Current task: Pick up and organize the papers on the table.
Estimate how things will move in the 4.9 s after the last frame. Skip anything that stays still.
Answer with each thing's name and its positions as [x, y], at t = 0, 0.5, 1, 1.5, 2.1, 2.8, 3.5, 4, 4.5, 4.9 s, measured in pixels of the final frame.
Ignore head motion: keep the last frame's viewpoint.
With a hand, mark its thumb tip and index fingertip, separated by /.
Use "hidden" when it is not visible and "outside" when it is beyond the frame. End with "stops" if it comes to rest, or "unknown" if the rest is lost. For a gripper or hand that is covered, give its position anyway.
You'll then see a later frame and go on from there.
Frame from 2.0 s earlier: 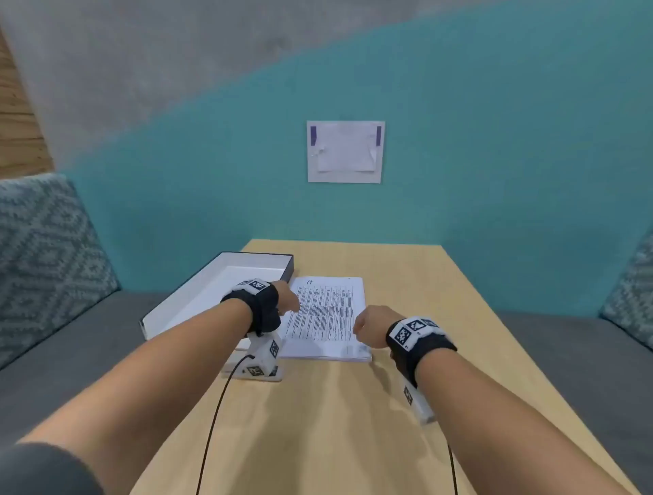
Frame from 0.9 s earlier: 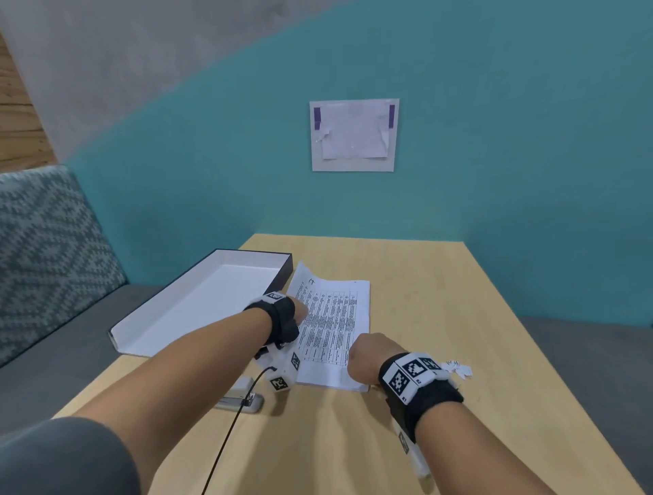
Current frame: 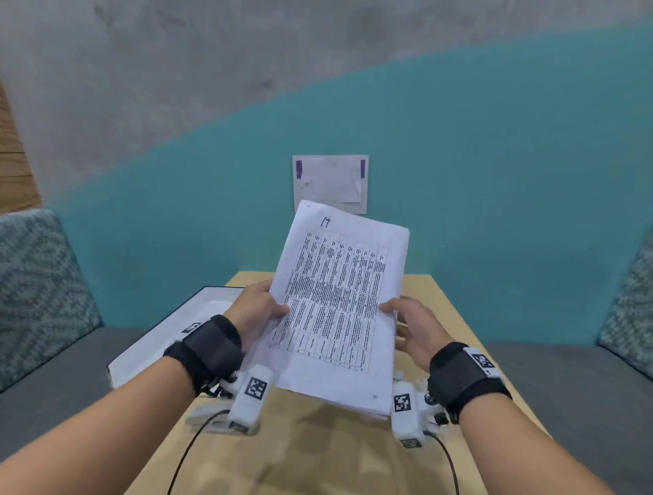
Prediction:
stack of printed papers: [337, 304] [339, 339] [334, 356] [334, 347] [332, 339] [344, 333] [341, 329] [355, 325] [340, 320] [340, 349]
left hand: [278, 316]/[299, 296] [287, 379]/[290, 341] [286, 337]/[281, 313] [286, 349]/[280, 322] [286, 361]/[279, 335] [287, 369]/[295, 331] [287, 390]/[294, 352] [282, 414]/[301, 364] [279, 402]/[293, 358] [285, 430]/[296, 388]
right hand: [382, 308]/[384, 304] [398, 364]/[388, 363] [388, 340]/[386, 311] [382, 345]/[380, 327] [378, 357]/[376, 339] [388, 354]/[389, 317] [387, 355]/[389, 335] [397, 349]/[402, 323] [388, 352]/[391, 337] [386, 390]/[379, 372]

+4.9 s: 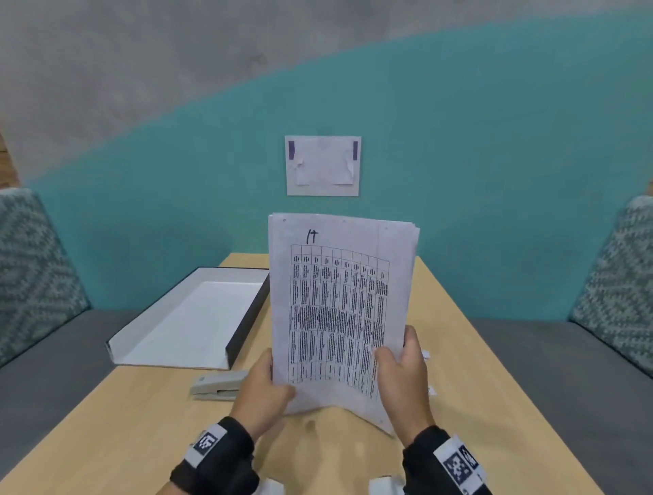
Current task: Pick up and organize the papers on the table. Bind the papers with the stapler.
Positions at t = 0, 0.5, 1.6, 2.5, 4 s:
stack of printed papers: [340, 318] [338, 318] [244, 273] [207, 326] [293, 364]
light gray stapler: [218, 386] hidden hidden [331, 263] [385, 215]
left hand: [288, 393]/[298, 355] [292, 309]/[286, 281] [191, 269]/[197, 249] [156, 291]/[173, 284] [254, 316]/[276, 310]
right hand: [383, 354]/[376, 337] [391, 307]/[386, 295] [312, 308]/[305, 295] [324, 272]/[342, 263] [384, 188]/[384, 219]

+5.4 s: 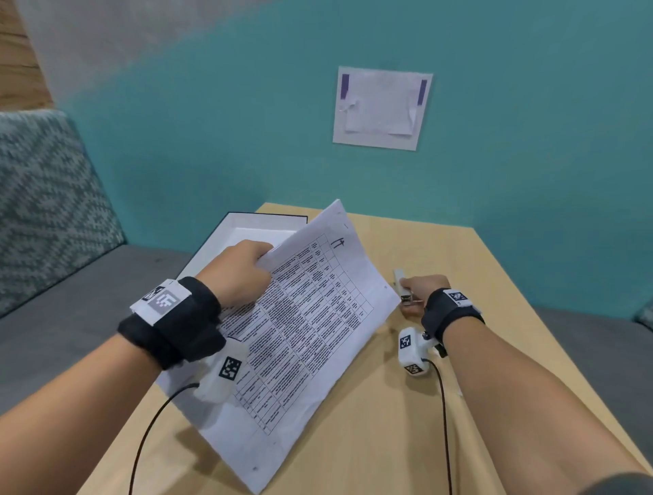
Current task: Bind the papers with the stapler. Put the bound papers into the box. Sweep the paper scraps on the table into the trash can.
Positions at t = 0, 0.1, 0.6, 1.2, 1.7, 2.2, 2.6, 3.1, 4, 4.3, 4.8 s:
stack of printed papers: [291, 337] [290, 335] [282, 301] [268, 256] [242, 254] [256, 253] [260, 261] stops
shallow black box with white interior: [245, 235] [245, 235] [245, 235] [245, 235] [245, 235] [245, 235] [245, 235] [240, 261] [258, 253] stops
left hand: [258, 275]/[275, 274] [257, 277]/[276, 274] [232, 268]/[249, 255] [216, 254]/[207, 256] [185, 264]/[193, 262] [215, 257]/[216, 261] [207, 247]/[208, 251] [166, 272]/[168, 277] [257, 277]/[262, 272] unknown
right hand: [398, 288]/[407, 296] [397, 284]/[406, 294] [391, 228]/[365, 262] [325, 289]/[317, 266] [285, 273]/[281, 266] [282, 259]/[287, 255] [298, 248]/[298, 252] [296, 288]/[296, 291] [292, 380]/[291, 365] unknown

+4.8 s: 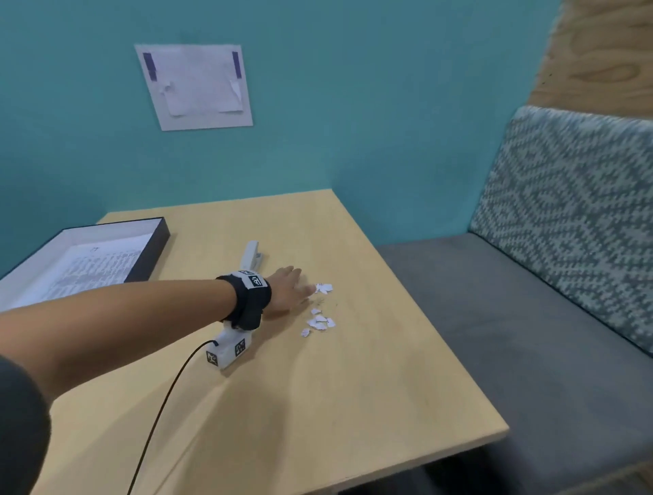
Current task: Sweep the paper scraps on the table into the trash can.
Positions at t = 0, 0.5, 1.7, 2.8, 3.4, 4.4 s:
white paper scraps: hidden hidden hidden [380, 367] [380, 367] [408, 367]

